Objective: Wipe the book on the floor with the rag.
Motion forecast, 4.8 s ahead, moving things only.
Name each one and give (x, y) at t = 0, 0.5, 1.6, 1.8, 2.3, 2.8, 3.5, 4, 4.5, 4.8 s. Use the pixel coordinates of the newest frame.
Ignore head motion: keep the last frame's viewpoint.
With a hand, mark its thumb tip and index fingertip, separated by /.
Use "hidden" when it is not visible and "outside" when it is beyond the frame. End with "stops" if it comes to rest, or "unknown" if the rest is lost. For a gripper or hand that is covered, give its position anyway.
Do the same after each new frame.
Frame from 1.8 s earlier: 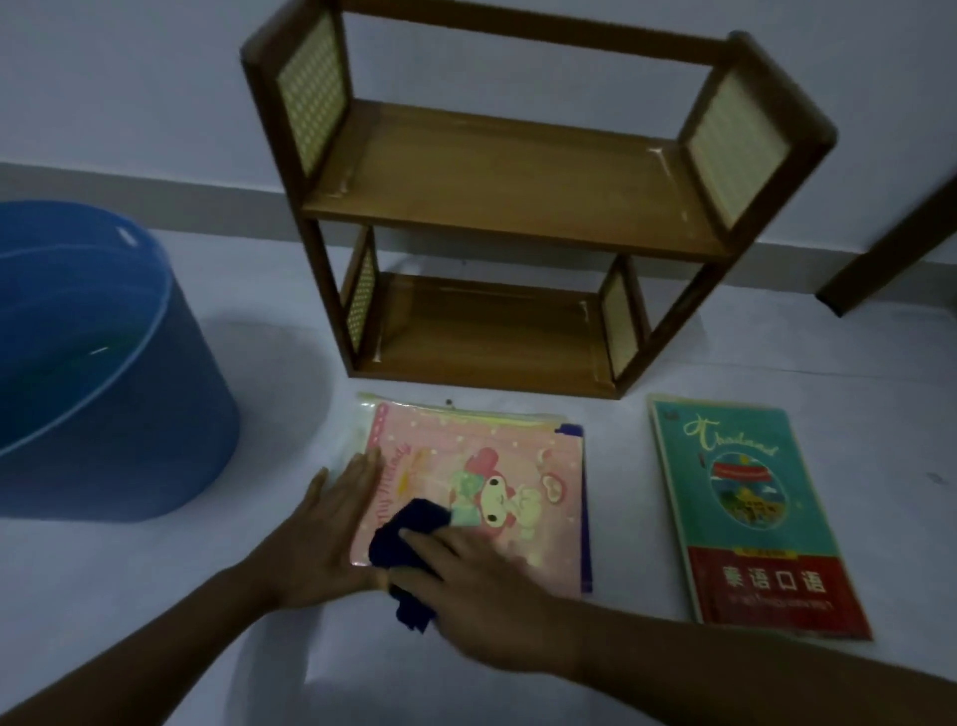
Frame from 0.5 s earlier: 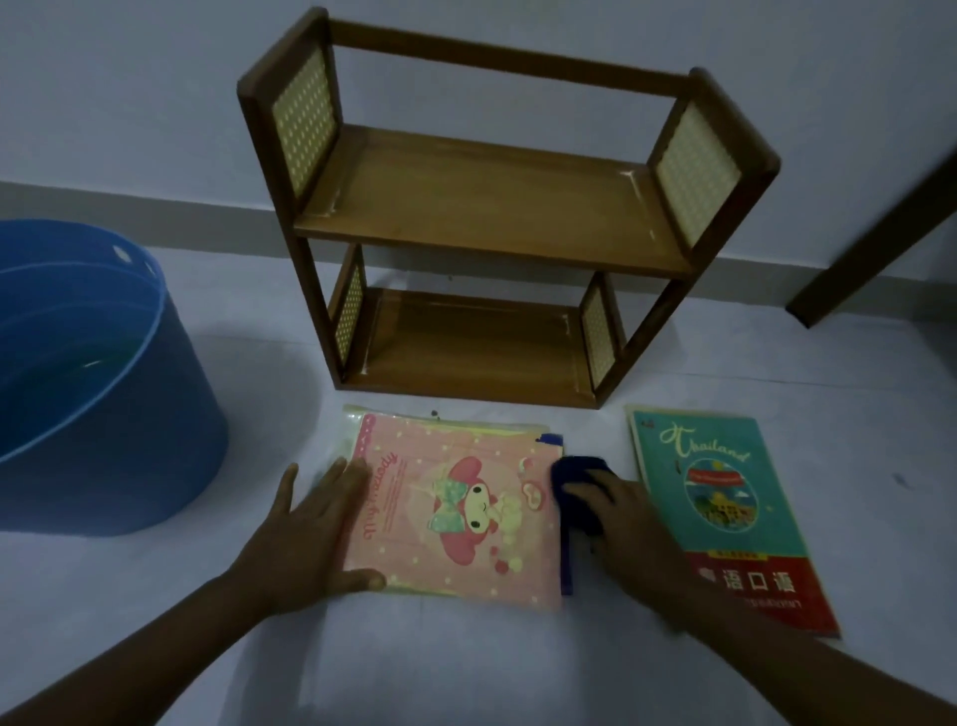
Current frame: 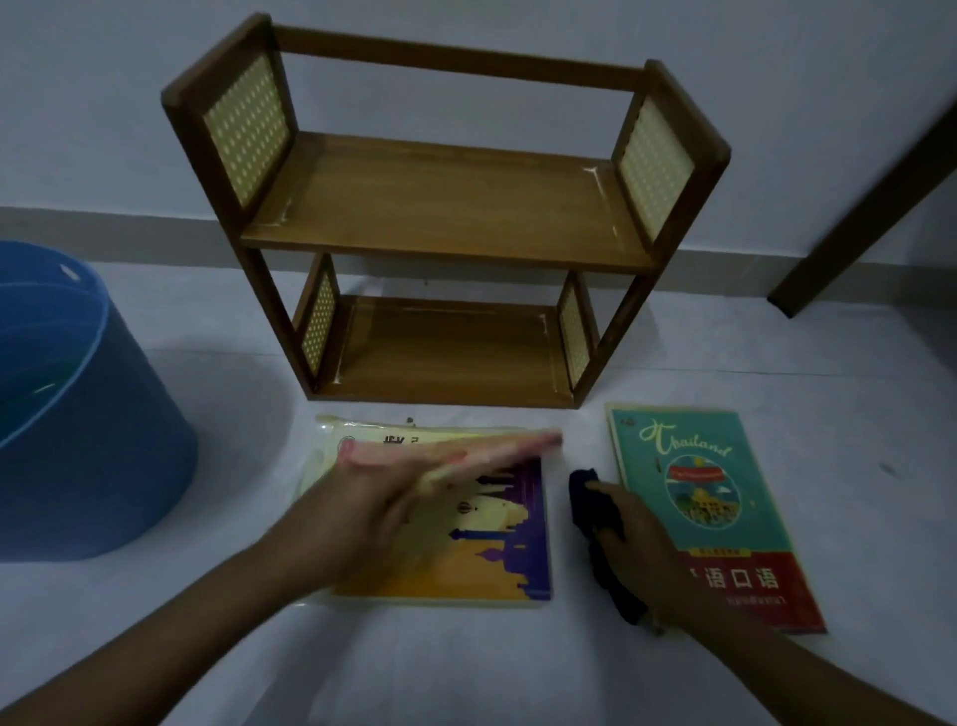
dark blue rag: (601, 531) (562, 453) (372, 516) (456, 416) (580, 514) (595, 586) (595, 586) (595, 586) (585, 503) (432, 535)
pink My Melody book: (449, 457) (430, 471) (423, 523) (423, 523) (423, 523) (458, 432) (639, 447) (700, 519) (706, 513) (706, 513)
left hand: (434, 480)/(460, 456) (369, 450)/(392, 435) (372, 585)/(361, 471) (367, 587)/(352, 472) (357, 616)/(362, 483) (393, 445)/(425, 417) (587, 419)/(568, 384) (678, 477)/(666, 433) (376, 575)/(364, 447) (349, 595)/(339, 461)
right hand: (604, 524)/(587, 482) (568, 467)/(557, 416) (392, 565)/(357, 521) (460, 444)/(445, 407) (583, 554)/(577, 494) (544, 446)/(537, 416) (734, 431)/(727, 407) (732, 501)/(751, 461) (588, 515)/(587, 470) (404, 595)/(408, 548)

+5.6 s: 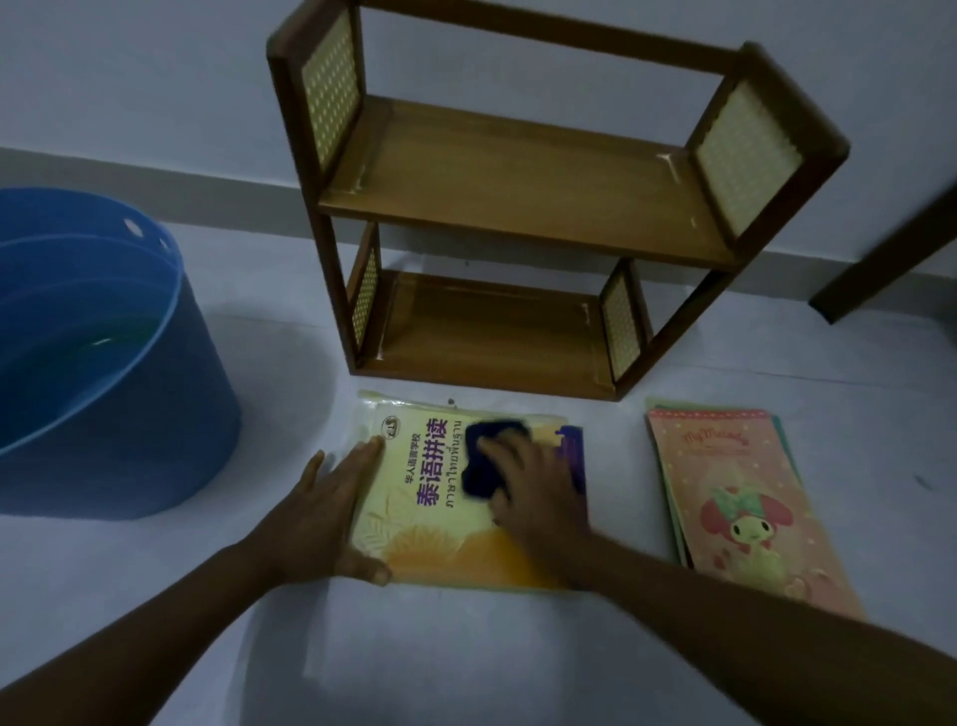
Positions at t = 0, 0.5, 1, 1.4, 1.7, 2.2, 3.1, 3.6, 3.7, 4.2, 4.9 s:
dark blue rag: (492, 457) (567, 477) (624, 506) (666, 551) (666, 551) (622, 505) (510, 437) (623, 533) (608, 539) (637, 567) (637, 567)
yellow and purple book: (467, 498) (467, 498) (467, 498) (533, 429) (500, 504) (488, 520) (488, 520) (488, 520) (488, 520) (541, 390) (718, 481)
left hand: (397, 572)/(375, 434) (400, 570)/(379, 434) (451, 580)/(483, 508) (494, 431)/(509, 401) (432, 507)/(414, 543) (429, 580)/(417, 448) (432, 579)/(411, 441) (435, 618)/(473, 528) (440, 609)/(480, 550) (449, 370)/(475, 338) (672, 473)/(650, 443)
right hand: (497, 491)/(483, 440) (574, 505)/(561, 455) (612, 531)/(620, 482) (598, 477)/(618, 422) (550, 445)/(553, 417) (615, 523)/(615, 467) (506, 441)/(497, 406) (614, 547)/(612, 494) (600, 563)/(592, 499) (596, 434)/(599, 408) (792, 458)/(783, 417)

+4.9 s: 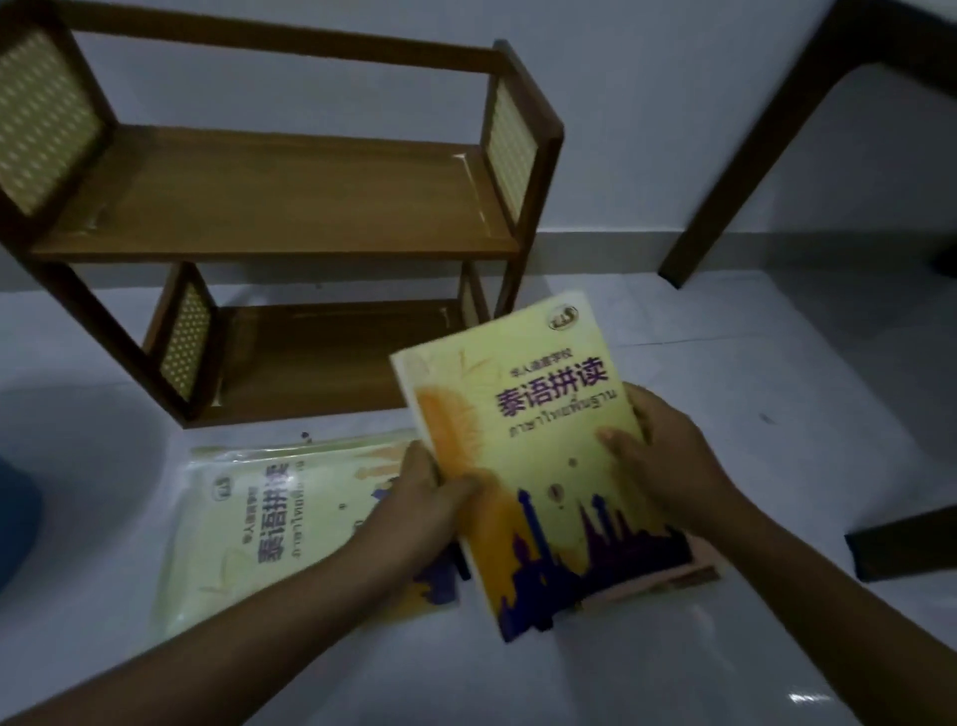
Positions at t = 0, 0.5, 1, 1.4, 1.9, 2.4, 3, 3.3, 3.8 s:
dark blue rag: (506, 564) (506, 564) (424, 469) (309, 455) (375, 487) (487, 525) (492, 552) (503, 599) (465, 526)
yellow and purple book: (541, 464) (611, 488) (618, 478) stops
yellow book in plastic sleeve: (307, 527) (307, 527) (307, 527) (307, 527) (307, 527) (327, 516) (299, 497) (325, 537) (315, 570)
left hand: (486, 467)/(471, 441) (533, 464)/(512, 421) (232, 638)/(212, 495) (229, 637)/(194, 492) (228, 652)/(198, 495) (329, 666)/(308, 556) (263, 440)/(280, 448) (239, 510)/(271, 524) (251, 641)/(244, 501)
right hand: (602, 427)/(592, 389) (617, 466)/(633, 412) (441, 498)/(425, 447) (350, 479)/(305, 438) (397, 535)/(370, 508) (495, 547)/(490, 493) (470, 532)/(484, 467) (410, 493)/(403, 505) (480, 580)/(473, 510)

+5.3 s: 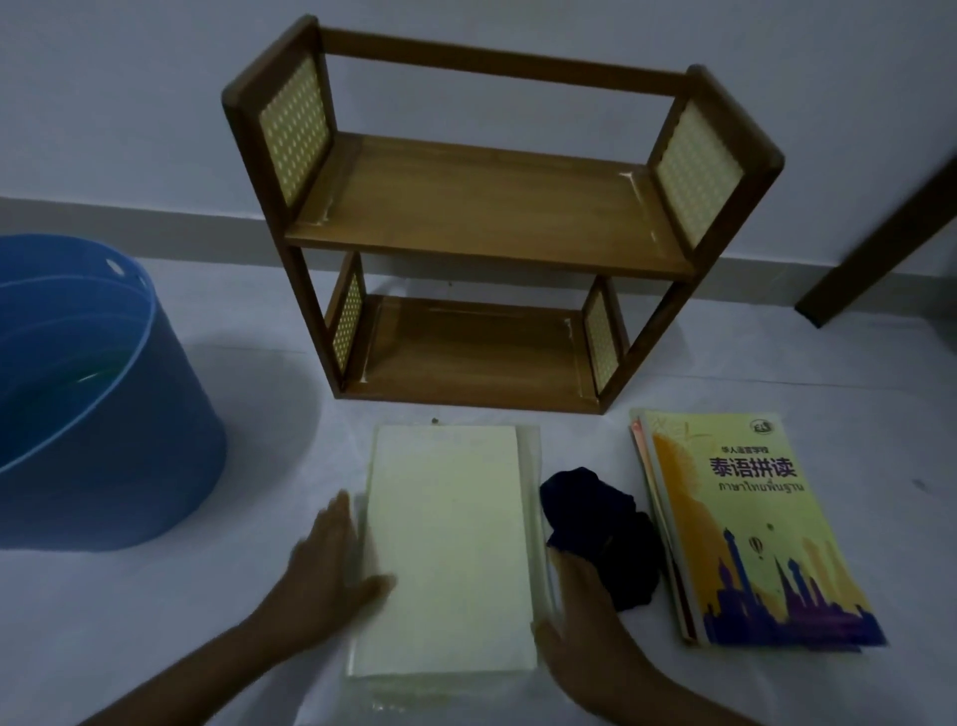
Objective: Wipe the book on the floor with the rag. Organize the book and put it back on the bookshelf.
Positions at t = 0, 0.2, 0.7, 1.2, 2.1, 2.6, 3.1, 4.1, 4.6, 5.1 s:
pink My Melody book: (641, 446) (641, 446) (641, 446) (641, 446) (641, 446) (641, 446) (703, 433) (444, 349) (443, 372) (441, 395)
yellow and purple book: (755, 527) (755, 527) (755, 527) (755, 527) (755, 527) (753, 532) (805, 553) (449, 497) (445, 532) (444, 531)
yellow book in plastic sleeve: (447, 549) (448, 552) (455, 510) (443, 415) (439, 538) (433, 502) (433, 502) (433, 502) (433, 502) (440, 511)
left hand: (406, 575)/(344, 484) (396, 574)/(361, 525) (392, 512)/(383, 451) (387, 444)/(376, 409) (424, 484)/(406, 467) (704, 523)/(633, 486) (748, 503)/(742, 469) (390, 476)/(366, 431) (398, 486)/(379, 468) (399, 465)/(384, 454)
right hand: (538, 602)/(569, 528) (518, 621)/(540, 599) (529, 509)/(505, 511) (525, 421)/(536, 381) (512, 496)/(512, 462) (778, 502)/(812, 490) (823, 509)/(830, 514) (510, 474)/(515, 429) (485, 493)/(492, 478) (475, 510)/(480, 462)

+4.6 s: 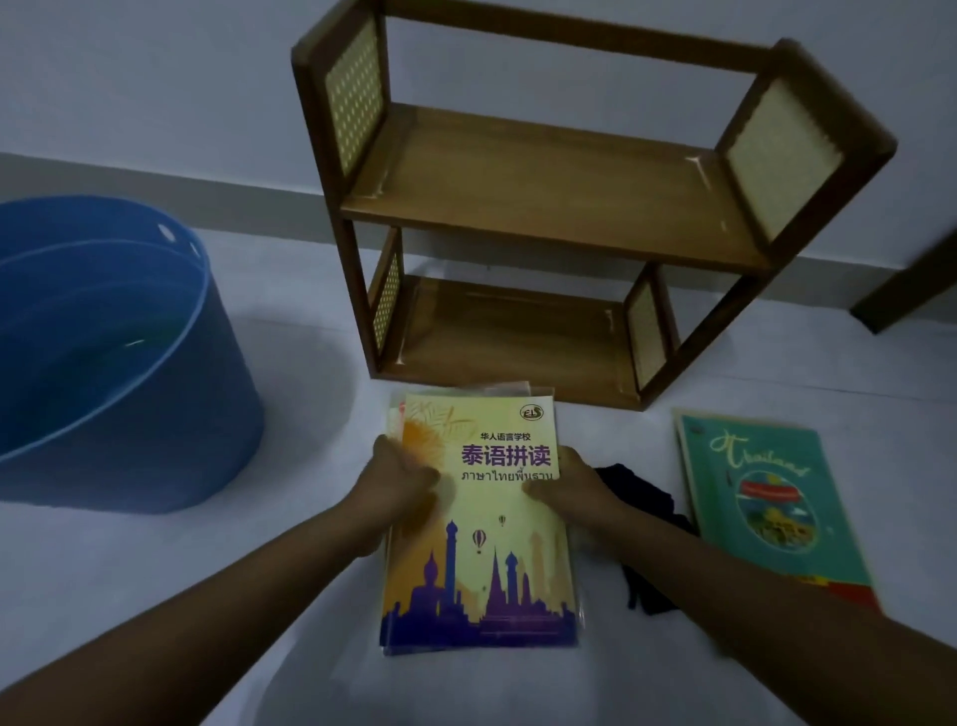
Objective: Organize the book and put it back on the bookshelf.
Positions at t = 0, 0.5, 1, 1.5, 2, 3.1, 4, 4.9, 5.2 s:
pink My Melody book: (493, 358) (490, 382) (487, 405) (500, 392) hidden (465, 441) hidden (549, 225) (556, 231)
yellow and purple book: (481, 521) (490, 521) (496, 479) (501, 470) (503, 472) (466, 487) (568, 147) stops
yellow book in plastic sleeve: (471, 527) (481, 499) (500, 382) (512, 366) (547, 378) (462, 419) (547, 175) (550, 236) (555, 238)
left hand: (437, 471)/(417, 452) (444, 451)/(425, 437) (437, 484)/(412, 399) (440, 444)/(458, 339) (534, 424)/(515, 371) (391, 487)/(385, 442) (476, 116)/(454, 97) (443, 209)/(439, 146) (440, 203)/(441, 155)
right hand: (522, 485)/(528, 469) (520, 502)/(522, 453) (552, 498)/(560, 441) (547, 505)/(551, 458) (541, 508)/(565, 438) (543, 497)/(554, 487) (701, 142)/(711, 125) (700, 216)/(719, 169) (700, 218)/(718, 170)

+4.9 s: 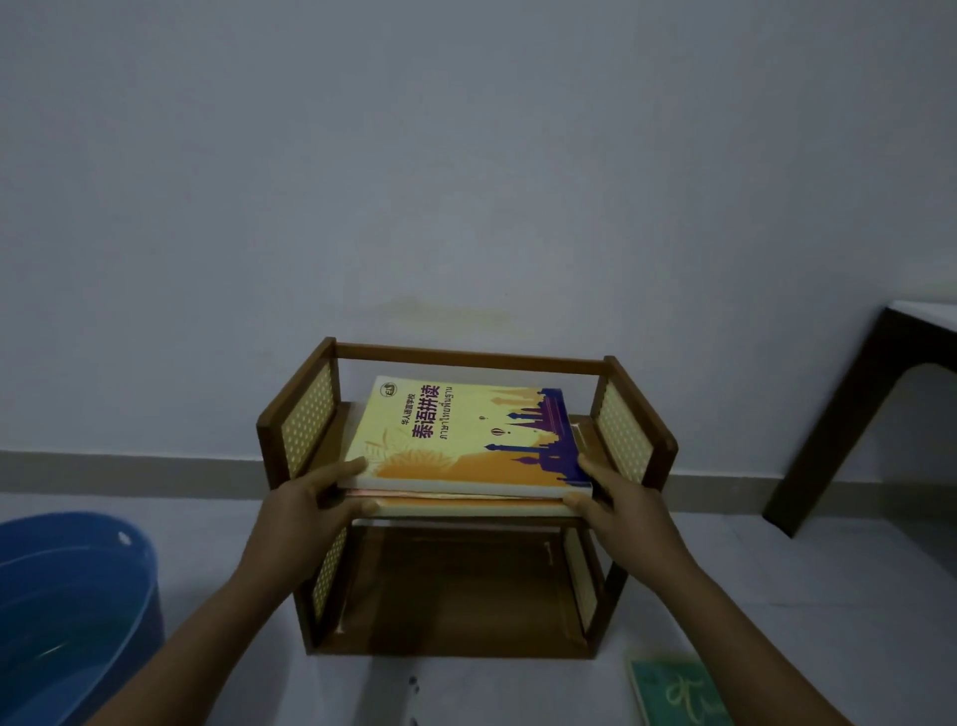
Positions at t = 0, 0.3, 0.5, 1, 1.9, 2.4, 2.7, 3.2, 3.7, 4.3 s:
teal and red Thailand book: (680, 696) (680, 696) (680, 696) outside outside (523, 718) outside outside outside outside
left hand: (369, 506)/(366, 458) (366, 503)/(366, 470) (368, 508)/(371, 466) outside/(649, 693) (714, 720)/(707, 671) (438, 682)/(428, 629) outside/(343, 693) (385, 715)/(387, 559) outside/(379, 671) outside
right hand: (571, 491)/(580, 450) (572, 491)/(580, 451) (574, 490)/(581, 450) outside/(791, 722) outside/(824, 681) (570, 707)/(576, 652) outside/(494, 710) outside/(493, 717) outside/(535, 690) outside

